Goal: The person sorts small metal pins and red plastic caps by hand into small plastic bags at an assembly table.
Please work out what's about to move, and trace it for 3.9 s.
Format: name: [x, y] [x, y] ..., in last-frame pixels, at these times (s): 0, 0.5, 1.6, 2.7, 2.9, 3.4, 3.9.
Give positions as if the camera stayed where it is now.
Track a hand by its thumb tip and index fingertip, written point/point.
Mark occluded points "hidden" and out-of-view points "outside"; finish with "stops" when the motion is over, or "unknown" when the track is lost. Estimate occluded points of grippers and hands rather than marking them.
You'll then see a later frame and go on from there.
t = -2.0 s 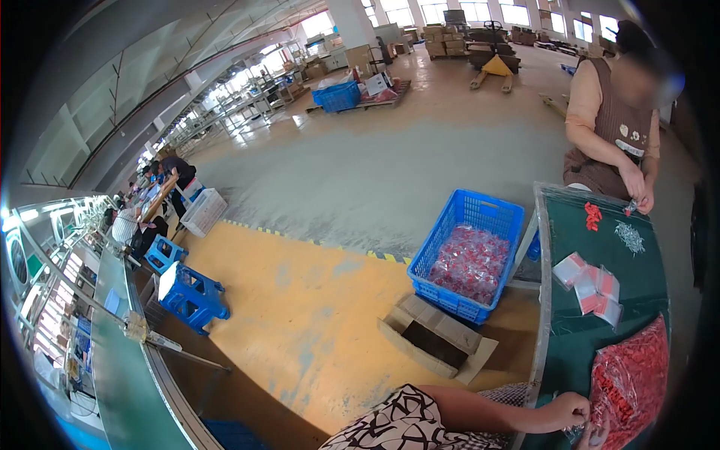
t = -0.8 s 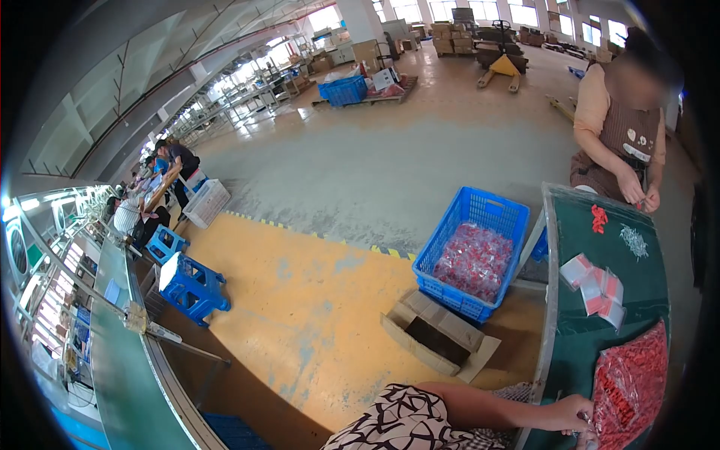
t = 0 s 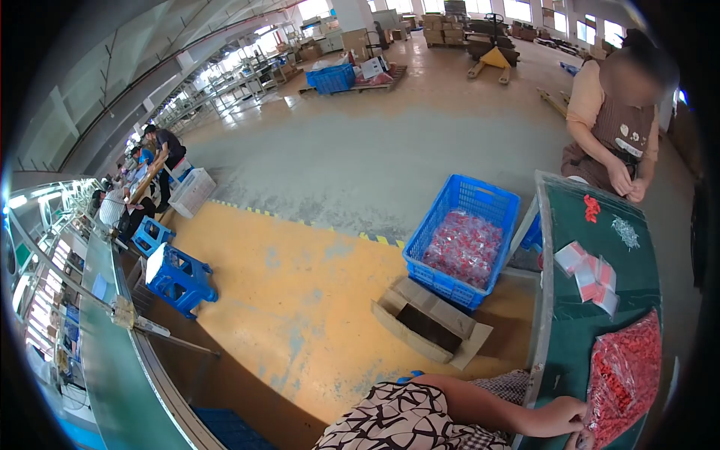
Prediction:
small clear zip bag: [579, 430] [578, 440] [563, 439] outside outside outside outside
left hand: [575, 430]/[575, 420] [573, 425]/[573, 419] [562, 424]/[592, 407] outside outside outside outside
right hand: [578, 429]/[579, 431] [575, 430]/[575, 429] [559, 434]/[579, 419] outside outside outside outside

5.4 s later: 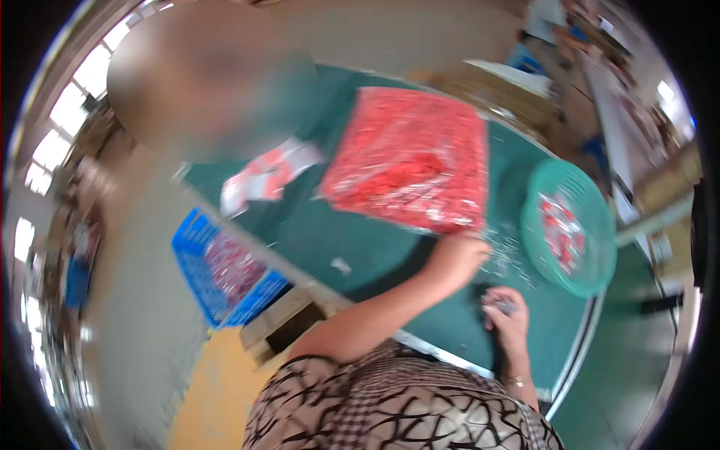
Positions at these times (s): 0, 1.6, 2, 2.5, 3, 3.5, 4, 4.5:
small clear zip bag: [499, 305] hidden hidden hidden hidden [430, 291] [434, 298] [429, 298]
bunch of empty clear zip bags: [509, 307] hidden hidden hidden hidden hidden [448, 299] hidden
left hand: [484, 255]/[485, 251] [396, 269]/[393, 265] unknown
right hand: [485, 308]/[492, 293] [414, 280]/[415, 259] unknown

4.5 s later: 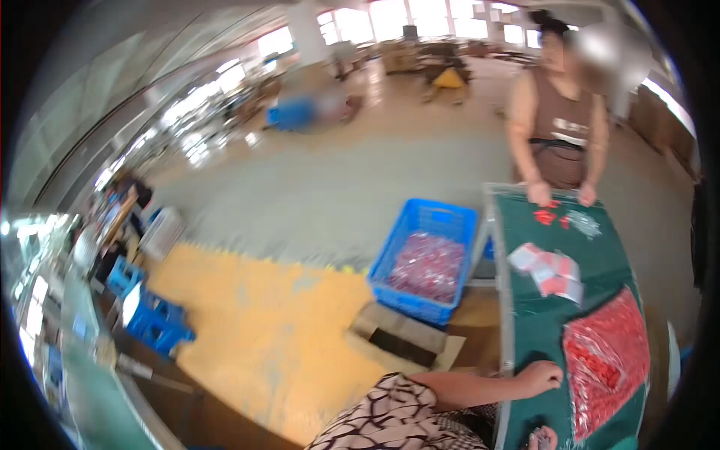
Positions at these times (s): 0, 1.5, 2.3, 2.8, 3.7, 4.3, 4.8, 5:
small clear zip bag: [537, 439] [544, 438] [548, 437] [549, 438] [548, 439] outside stops
bunch of empty clear zip bags: hidden [549, 444] [550, 442] [551, 443] [550, 447] outside stops
left hand: [556, 386]/[554, 382] [309, 241]/[316, 240] [554, 428]/[557, 425] [548, 432]/[553, 430] [545, 434]/[556, 431] outside unknown
right hand: [530, 439]/[541, 429] [537, 437]/[548, 428] [533, 438]/[548, 427] [538, 436]/[546, 426] [538, 443]/[552, 429] outside outside outside

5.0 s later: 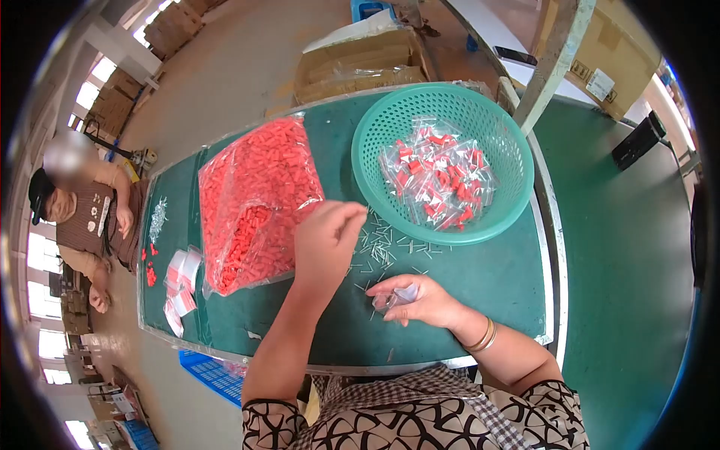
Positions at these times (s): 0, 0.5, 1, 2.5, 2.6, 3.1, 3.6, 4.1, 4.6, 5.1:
small clear zip bag: [385, 300] [404, 298] [390, 304] [376, 303] [366, 303] [370, 309] [383, 306] [372, 299] [364, 308] [363, 312]
bunch of empty clear zip bags: [405, 294] [419, 273] [406, 283] [391, 297] [387, 299] [388, 301] stops
pinch of red plastic caps: hidden hidden hidden [284, 251] [336, 293] hidden hidden hidden hidden hidden
left hand: [362, 219]/[362, 213] [268, 247]/[267, 241] [272, 208]/[273, 197] [284, 251]/[284, 242] [330, 291]/[329, 282] [357, 315]/[364, 295] [359, 320]/[378, 296] [360, 308]/[359, 302] [356, 311]/[353, 307] [355, 310]/[353, 308]
right hand: [385, 317]/[369, 292] [410, 286]/[383, 271] [397, 301]/[376, 284] [368, 318]/[357, 287] [365, 321]/[353, 290] [363, 324]/[356, 299] [363, 327]/[358, 305] [367, 316]/[361, 284] [367, 308]/[365, 303] [370, 308]/[369, 304]

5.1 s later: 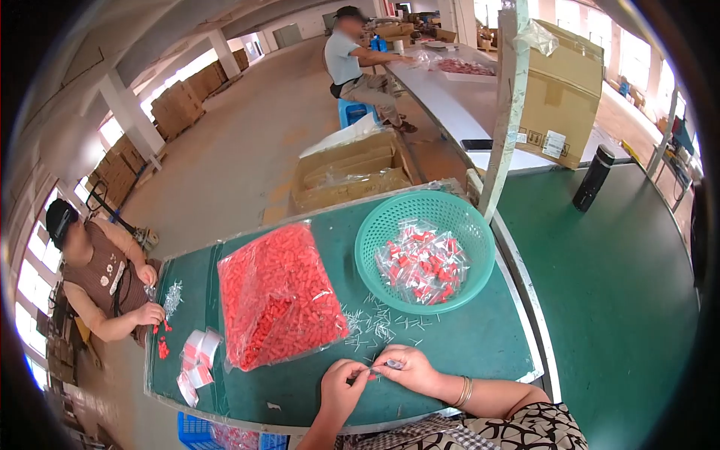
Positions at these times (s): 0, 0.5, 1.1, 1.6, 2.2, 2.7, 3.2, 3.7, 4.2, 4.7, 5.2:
small clear zip bag: [372, 372] [369, 371] [373, 277] hidden hidden hidden hidden hidden hidden hidden hidden
bunch of empty clear zip bags: [395, 365] [399, 357] [403, 347] [406, 337] [404, 346] [402, 348] [402, 354] [405, 353] [399, 362] [399, 362] [397, 373]
small clear zip bag: hidden hidden hidden [399, 351] [371, 351] [374, 357] [381, 363] [375, 361] [375, 352] [379, 352] [378, 371]
pinch of red plastic caps: hidden [371, 374] [378, 279] hidden hidden hidden hidden hidden hidden hidden hidden
left hand: [366, 372]/[364, 370] [352, 373]/[348, 373] [367, 287]/[364, 274] [398, 355]/[388, 344] [367, 355]/[367, 354] [366, 359]/[365, 356] [375, 362]/[375, 360] [370, 360]/[372, 359] [379, 363]/[372, 360] [371, 362]/[367, 355] [375, 371]/[363, 345]
right hand: [378, 368]/[376, 365] [379, 363]/[380, 363] [388, 347]/[378, 345] [398, 335]/[384, 322] [389, 348]/[379, 338] [381, 355]/[379, 353] [379, 359]/[386, 364] [384, 359]/[381, 361] [383, 363]/[385, 360] [386, 363]/[392, 361] [386, 389]/[374, 361]

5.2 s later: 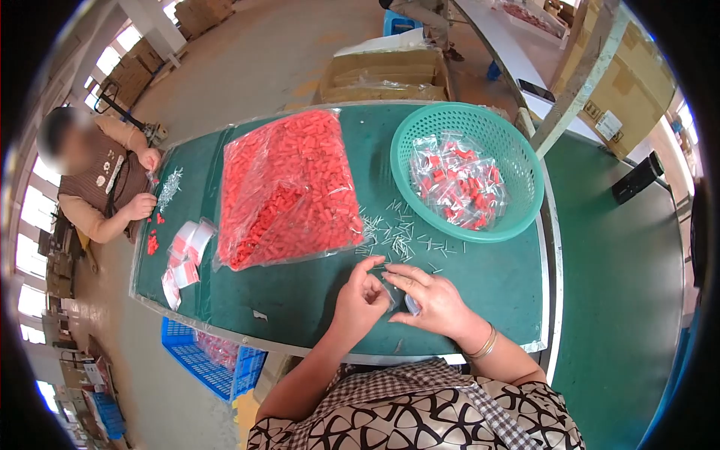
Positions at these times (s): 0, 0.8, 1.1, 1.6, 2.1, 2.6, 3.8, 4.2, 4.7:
bunch of empty clear zip bags: [412, 304] [424, 294] [426, 290] stops
small clear zip bag: [390, 296] [403, 294] [407, 289] [411, 281] [414, 283] [412, 285] [414, 281] [409, 284] [408, 282]
pinch of small metal pins: hidden hidden [383, 246] [382, 256] [407, 281] [407, 282] hidden hidden hidden
left hand: [385, 295]/[379, 260] [380, 281]/[380, 260] [380, 270]/[388, 259] [380, 263]/[380, 259] [399, 285]/[401, 276] [405, 286]/[407, 275] [381, 269]/[383, 255] [292, 205]/[290, 184] [301, 195]/[301, 190]
right hand: [395, 319]/[390, 283] [397, 312]/[397, 282] [400, 306]/[402, 278] [404, 301]/[406, 270] [403, 301]/[404, 269] [403, 302]/[404, 272] stops

